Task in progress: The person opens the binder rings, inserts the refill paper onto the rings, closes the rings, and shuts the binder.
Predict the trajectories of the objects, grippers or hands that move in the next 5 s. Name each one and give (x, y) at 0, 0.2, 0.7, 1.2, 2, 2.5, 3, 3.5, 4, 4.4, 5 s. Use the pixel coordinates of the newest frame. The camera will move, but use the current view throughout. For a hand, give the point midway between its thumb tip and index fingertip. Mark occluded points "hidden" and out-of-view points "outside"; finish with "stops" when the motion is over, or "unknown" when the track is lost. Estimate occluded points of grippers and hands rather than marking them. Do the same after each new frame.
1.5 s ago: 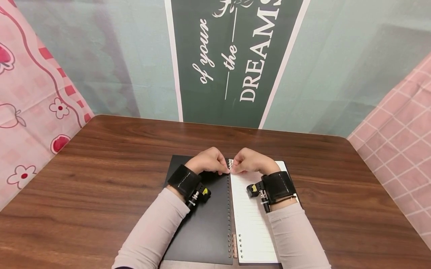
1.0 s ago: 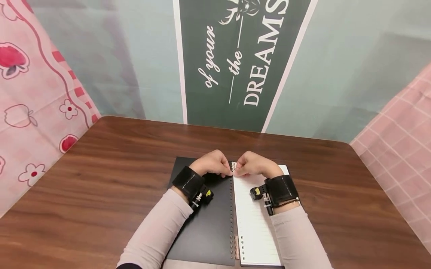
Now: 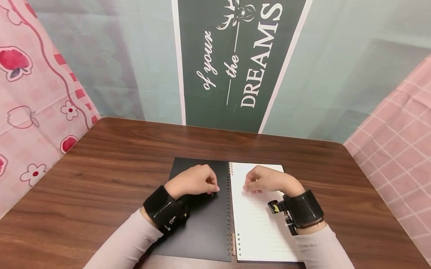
left hand: (221, 193) (220, 203) (226, 217) (229, 224) (230, 231) (230, 232) (231, 233) (233, 233) (231, 234) (233, 235) (235, 237)
right hand: (252, 193) (253, 199) (255, 216) (252, 223) (249, 231) (247, 234) stops

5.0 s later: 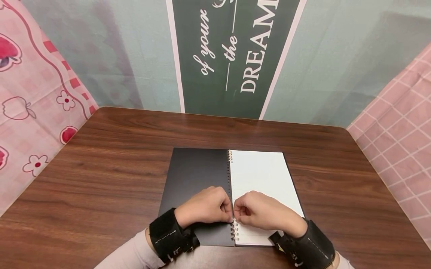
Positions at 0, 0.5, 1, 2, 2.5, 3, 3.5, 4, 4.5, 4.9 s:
left hand: (234, 225) (234, 224) (231, 226) (232, 244) (233, 244) (234, 244) (232, 238) (206, 217) (178, 217) (172, 221)
right hand: (245, 224) (246, 224) (247, 224) (248, 238) (246, 239) (246, 239) (246, 238) (258, 207) (269, 183) (273, 174)

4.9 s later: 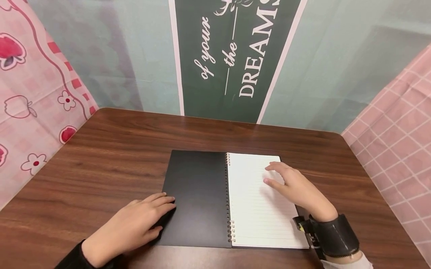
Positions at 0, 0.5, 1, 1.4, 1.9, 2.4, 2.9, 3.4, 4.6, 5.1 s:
left hand: (170, 220) (166, 225) (171, 230) (171, 232) (173, 230) (176, 232) (176, 236) (168, 239) (160, 232) (164, 227)

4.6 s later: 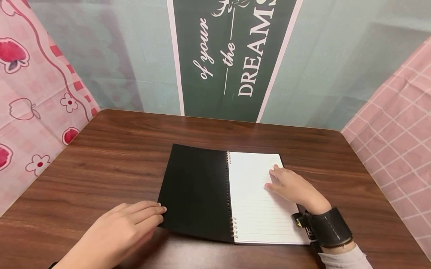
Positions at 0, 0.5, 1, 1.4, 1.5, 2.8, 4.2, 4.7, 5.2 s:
black ring binder notebook: (230, 195) (231, 194) (234, 193) (236, 192) (237, 192) (252, 191) (258, 186) (262, 185) (265, 185)
left hand: (161, 228) (165, 223) (174, 219) (182, 219) (185, 219) (232, 222) (277, 220) (296, 222) (304, 221)

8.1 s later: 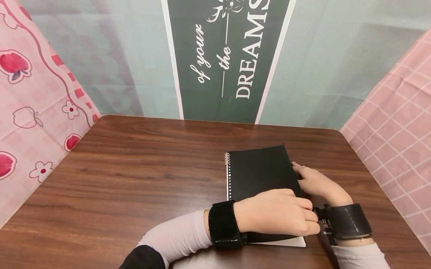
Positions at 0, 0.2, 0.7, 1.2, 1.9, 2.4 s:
left hand: (312, 227) (311, 229) (312, 238) (310, 246) (310, 251) (309, 252)

